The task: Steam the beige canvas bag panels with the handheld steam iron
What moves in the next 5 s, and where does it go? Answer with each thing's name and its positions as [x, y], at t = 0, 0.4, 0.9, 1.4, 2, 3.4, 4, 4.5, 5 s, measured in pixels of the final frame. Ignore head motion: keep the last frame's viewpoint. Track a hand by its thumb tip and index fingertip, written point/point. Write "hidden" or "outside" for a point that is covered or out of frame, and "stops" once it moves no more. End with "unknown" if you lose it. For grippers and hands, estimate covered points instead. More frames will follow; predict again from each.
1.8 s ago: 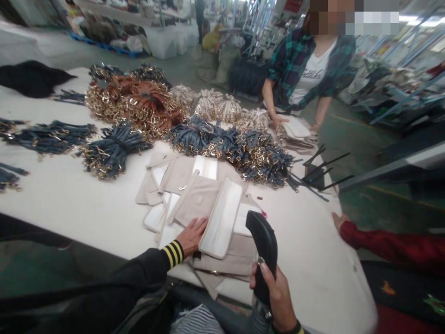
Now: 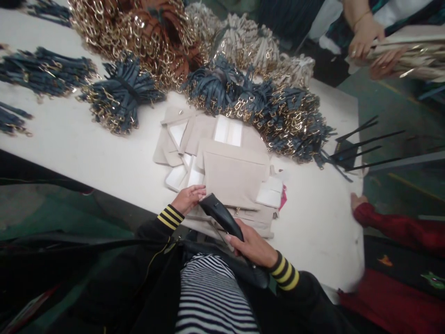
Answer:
black handheld steam iron: [225, 218] [225, 218] [285, 225] [275, 224] [272, 188] [345, 279] [299, 238] [230, 195] [244, 204]
beige canvas bag panel with white base: [234, 174] [233, 175] [224, 175] [221, 174] [220, 181] [316, 199] stops
beige canvas bag panel with white base: hidden hidden hidden hidden hidden [262, 193] [252, 188] [238, 181] [235, 180]
left hand: [206, 197]/[205, 189] [206, 194]/[206, 185] [217, 191]/[215, 187] [216, 190]/[215, 186] [212, 194]/[212, 192] [290, 198]/[289, 185] [230, 178]/[222, 177] [210, 184]/[209, 182] unknown
right hand: [226, 236]/[223, 226] [223, 233]/[222, 227] [280, 229]/[277, 237] [272, 225]/[270, 233] [268, 191]/[267, 201] [339, 300]/[321, 280] [297, 255]/[282, 248] [228, 204]/[229, 206] [242, 217]/[242, 222]

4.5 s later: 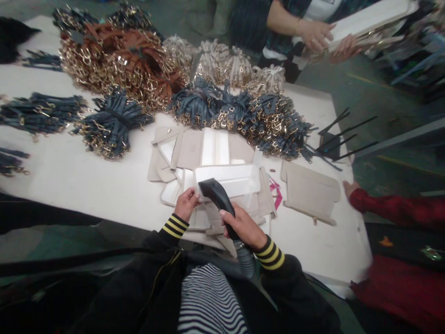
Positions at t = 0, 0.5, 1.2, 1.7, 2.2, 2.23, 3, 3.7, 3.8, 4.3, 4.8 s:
black handheld steam iron: [221, 202] [236, 209] [213, 230] [237, 219] [231, 224] [231, 223] [209, 225] [221, 222] [228, 226] [217, 233] [224, 234]
right hand: [220, 211]/[222, 213] [234, 222]/[236, 227] [214, 245]/[215, 239] [234, 235]/[233, 241] [230, 243]/[230, 246] [230, 243]/[230, 246] [208, 240]/[214, 230] [220, 245]/[221, 239] [227, 248]/[228, 244] [220, 260]/[220, 240] [222, 260]/[227, 238]

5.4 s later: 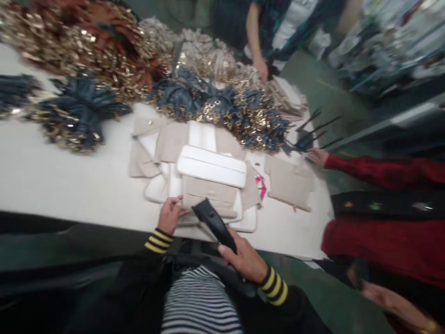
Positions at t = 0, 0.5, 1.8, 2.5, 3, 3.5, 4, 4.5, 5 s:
black handheld steam iron: [216, 225] [194, 220] [189, 210] [244, 212] [250, 226] [243, 222] [246, 217] [258, 209] [253, 188]
left hand: [181, 203]/[176, 205] [172, 202]/[171, 201] [174, 202]/[175, 197] [170, 194]/[165, 193] [204, 214]/[206, 211] [209, 205]/[214, 203] [213, 189]/[218, 187] [224, 158]/[223, 159] [223, 155]/[223, 155]
right hand: [215, 247]/[213, 232] [198, 238]/[198, 231] [189, 225]/[193, 222] [243, 226]/[243, 235] [248, 236]/[248, 241] [240, 233]/[240, 240] [245, 228]/[243, 236] [258, 217]/[254, 225] [249, 190]/[246, 197]

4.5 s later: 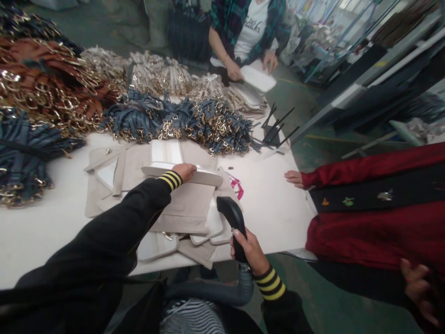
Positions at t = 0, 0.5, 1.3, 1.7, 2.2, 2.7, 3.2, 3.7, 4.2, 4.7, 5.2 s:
black handheld steam iron: [234, 220] [227, 197] hidden hidden [206, 220] [149, 227] [163, 223] [215, 238] [205, 222] [172, 212] [172, 208]
beige canvas bag panel with white base: [184, 199] [184, 198] [170, 173] [156, 149] [189, 197] [193, 196] [194, 195] [188, 196] [193, 208] [198, 218] [200, 214]
right hand: [234, 229]/[233, 238] [222, 202]/[223, 209] unknown

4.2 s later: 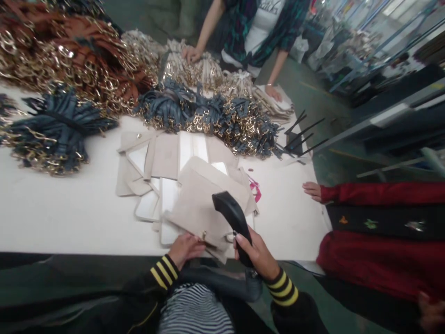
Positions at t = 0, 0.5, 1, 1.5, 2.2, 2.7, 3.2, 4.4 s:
black handheld steam iron: [234, 219] [202, 203] [205, 200] [248, 207] [254, 215] [303, 232] hidden [188, 211]
beige canvas bag panel with white base: [207, 202] [212, 212] [216, 209] [202, 209] [197, 209] [257, 202] [272, 183] [272, 183]
beige canvas bag panel with white base: [177, 155] [177, 155] [177, 155] [177, 155] [177, 155] [177, 155] [178, 160] [201, 186]
left hand: [201, 237]/[198, 239] [180, 184]/[180, 181] [188, 182]/[185, 180] [178, 182]/[173, 180] [176, 184]/[174, 182] [249, 160]/[247, 163] [205, 186]/[207, 177] [158, 195]/[157, 195]
right hand: [233, 233]/[233, 239] [202, 215]/[206, 219] [200, 216]/[205, 209] [245, 216]/[244, 223] [254, 216]/[252, 223] [304, 250]/[287, 253] unknown

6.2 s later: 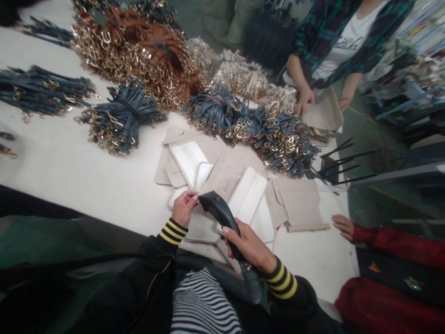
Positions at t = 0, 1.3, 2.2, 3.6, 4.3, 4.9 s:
black handheld steam iron: [222, 212] [232, 193] [241, 191] [232, 232] [256, 229] [291, 243]
beige canvas bag panel with white base: [232, 195] [230, 206] [229, 204] [231, 201] stops
left hand: [199, 195]/[197, 194] [213, 177]/[212, 173] [219, 179]/[220, 173] [204, 213]/[199, 218] [201, 205]/[199, 201] [246, 230]/[253, 216]
right hand: [223, 221]/[226, 227] [229, 197]/[232, 205] [240, 194]/[241, 202] [236, 257]/[235, 253] [257, 250]/[254, 254] [290, 256]/[279, 262]

